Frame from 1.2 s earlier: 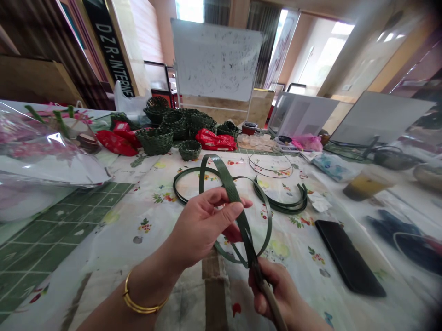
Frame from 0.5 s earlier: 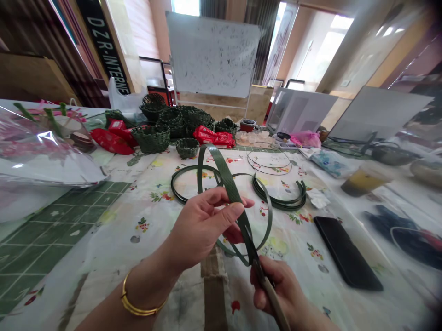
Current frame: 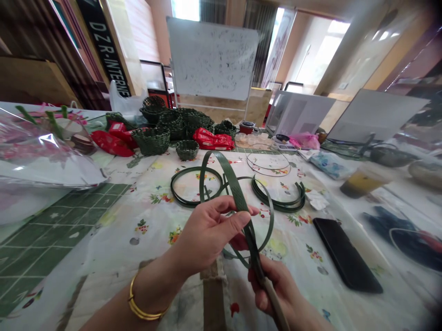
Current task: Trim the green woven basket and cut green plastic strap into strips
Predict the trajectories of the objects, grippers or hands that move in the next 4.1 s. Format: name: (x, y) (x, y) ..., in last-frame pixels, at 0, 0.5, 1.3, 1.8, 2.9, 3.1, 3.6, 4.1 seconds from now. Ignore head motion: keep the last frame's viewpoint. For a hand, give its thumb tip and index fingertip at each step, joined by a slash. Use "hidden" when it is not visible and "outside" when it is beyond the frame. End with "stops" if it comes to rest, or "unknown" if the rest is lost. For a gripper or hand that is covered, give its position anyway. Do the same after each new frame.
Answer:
long green plastic strap: (238, 195) (237, 195) (229, 191) (229, 191) (236, 195) (234, 194) (228, 190) (236, 193)
left hand: (254, 214)/(254, 215) (253, 214)/(255, 214) (244, 204)/(243, 207) (244, 203)/(243, 206) (252, 211)/(252, 214) (251, 210)/(251, 212) (239, 201)/(240, 205) (249, 207)/(248, 212)
right hand: (257, 302)/(254, 289) (253, 307)/(256, 298) (249, 304)/(251, 290) (245, 302)/(250, 300) (249, 303)/(255, 298) (247, 298)/(253, 296) (250, 309)/(251, 292) (258, 310)/(253, 295)

